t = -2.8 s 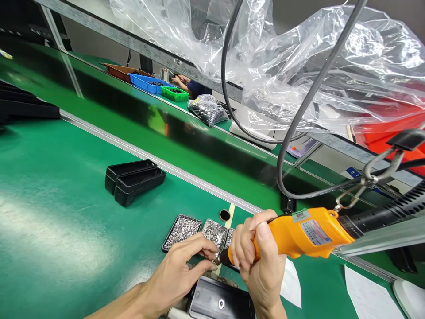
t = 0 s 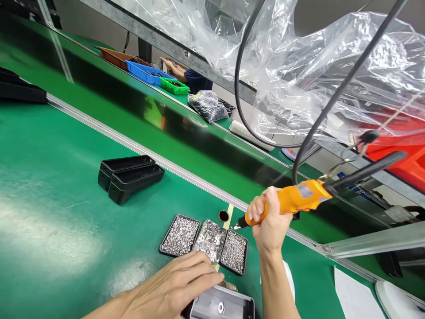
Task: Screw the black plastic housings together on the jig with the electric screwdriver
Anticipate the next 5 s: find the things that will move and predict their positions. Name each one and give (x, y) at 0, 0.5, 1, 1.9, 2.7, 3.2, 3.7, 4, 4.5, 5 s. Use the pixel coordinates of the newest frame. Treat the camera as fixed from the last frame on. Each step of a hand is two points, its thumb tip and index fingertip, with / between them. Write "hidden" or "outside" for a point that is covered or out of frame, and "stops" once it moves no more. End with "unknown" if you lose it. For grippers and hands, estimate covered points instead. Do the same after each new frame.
orange electric screwdriver: (291, 200) (329, 295) (311, 293) (311, 307) (258, 179) stops
black plastic housing: (220, 306) (220, 310) (220, 311) (218, 312) (210, 266) (206, 241) (205, 245) stops
white wiping cloth: (288, 282) (288, 282) (288, 282) (288, 282) (288, 282) (249, 277) (207, 254) (211, 243) (204, 252) (199, 264)
left hand: outside/(227, 283) outside/(225, 285) outside/(224, 287) outside/(221, 297) unknown
right hand: (269, 189)/(270, 195) (292, 271)/(282, 279) (271, 272)/(265, 285) (253, 287)/(255, 304) (268, 239)/(269, 221) (253, 258)/(250, 263) (215, 262)/(208, 251) (208, 267)/(202, 249) (208, 270)/(200, 256) (213, 275)/(202, 275)

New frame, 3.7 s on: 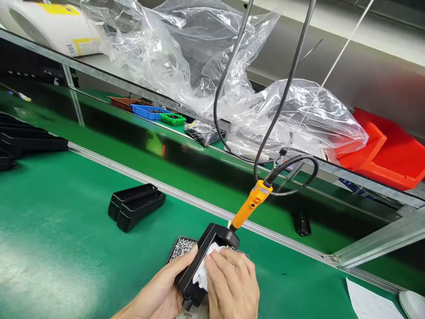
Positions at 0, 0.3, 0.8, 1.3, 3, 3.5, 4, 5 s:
black plastic housing: (205, 261) (205, 259) (206, 259) (205, 261) (195, 170) (198, 171) (200, 182) (200, 182)
white wiping cloth: (206, 268) (209, 258) (205, 270) (200, 283) (293, 296) stops
left hand: (199, 249)/(211, 248) (198, 249)/(210, 247) (197, 252)/(210, 247) (199, 250)/(213, 252) (196, 174)/(191, 169) (198, 177)/(193, 168) (153, 205)/(150, 195) (173, 219)/(174, 213)
right hand: (213, 272)/(205, 263) (206, 277)/(201, 261) (207, 282)/(198, 268) (210, 283)/(200, 284) unknown

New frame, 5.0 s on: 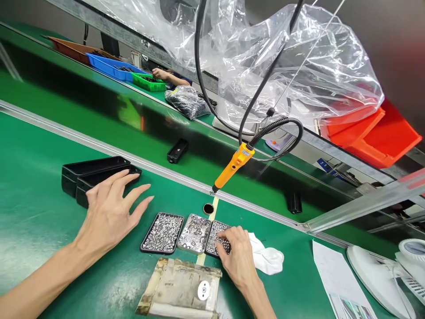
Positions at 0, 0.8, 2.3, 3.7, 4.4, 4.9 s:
black plastic housing: (103, 183) (103, 183) (103, 183) (114, 183) (181, 224) (199, 258)
left hand: (148, 195)/(151, 188) (156, 200)/(157, 193) (156, 203)/(159, 197) (127, 188)/(122, 190) (160, 222)/(175, 201) (184, 272)/(190, 228)
right hand: (220, 241)/(219, 240) (213, 285)/(208, 289) (212, 291)/(205, 288) (215, 236)/(212, 238) (148, 274)/(175, 233) (241, 296)/(224, 240)

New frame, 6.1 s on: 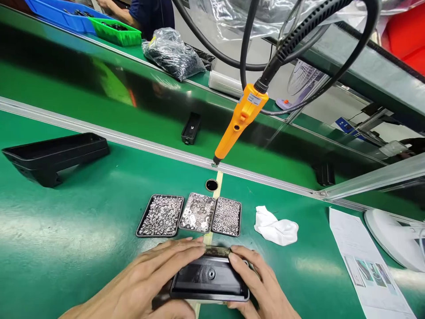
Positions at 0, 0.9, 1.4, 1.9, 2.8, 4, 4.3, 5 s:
small metal washer: hidden hidden hidden hidden (204, 273) (214, 273) stops
left hand: (187, 299)/(202, 249) (199, 292)/(208, 250) (186, 270)/(199, 239) (210, 217)/(211, 224) (201, 277)/(198, 293) (171, 218)/(178, 217) (168, 216)/(169, 216) (163, 210)/(164, 221)
right hand: (234, 303)/(233, 257) (241, 310)/(234, 260) outside/(236, 256) (259, 250)/(245, 236) (249, 244)/(240, 234) (254, 241)/(245, 231) (257, 233)/(248, 226) (226, 138)/(236, 125)

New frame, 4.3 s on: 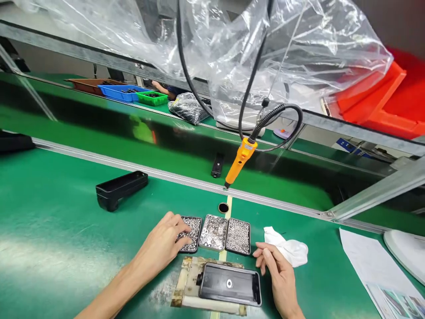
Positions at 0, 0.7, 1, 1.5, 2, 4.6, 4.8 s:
orange electric screwdriver: (241, 160) (240, 162) (257, 184) (280, 203) (268, 210) (247, 178) (247, 178)
black plastic housing: (230, 284) (230, 284) (230, 284) (230, 284) (230, 284) hidden (225, 273)
left hand: (189, 235)/(190, 235) (188, 228)/(187, 238) (194, 226)/(193, 238) (208, 248)/(208, 242) (205, 249)/(209, 247) unknown
right hand: (265, 250)/(257, 245) (233, 170)/(239, 160) (244, 189)/(248, 171) (259, 197)/(254, 208) (244, 206)/(240, 219) (231, 175)/(237, 180) (231, 174)/(236, 179)

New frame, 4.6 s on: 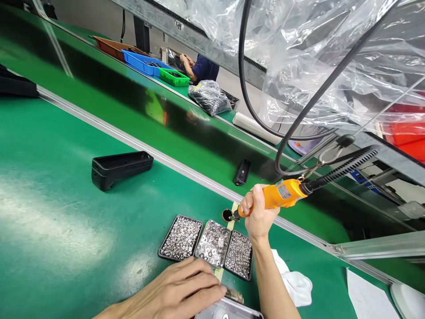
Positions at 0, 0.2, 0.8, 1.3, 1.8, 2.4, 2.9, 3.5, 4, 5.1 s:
orange electric screwdriver: (274, 196) (274, 196) (270, 194) (268, 194) (268, 194) (357, 247) outside outside outside (286, 201)
black plastic housing: hidden (228, 314) (227, 314) (227, 315) (226, 316) outside outside outside outside (239, 315)
small metal washer: (226, 316) (226, 316) (226, 316) (226, 316) (226, 316) (226, 316) (226, 316) (226, 316) (226, 316) (232, 309)
right hand: (254, 186)/(257, 192) (254, 185)/(257, 191) (255, 185)/(255, 192) (252, 185)/(253, 192) (252, 185)/(252, 194) (327, 228)/(314, 241) (311, 304)/(298, 316) (295, 317)/outside outside (282, 237)/(281, 215)

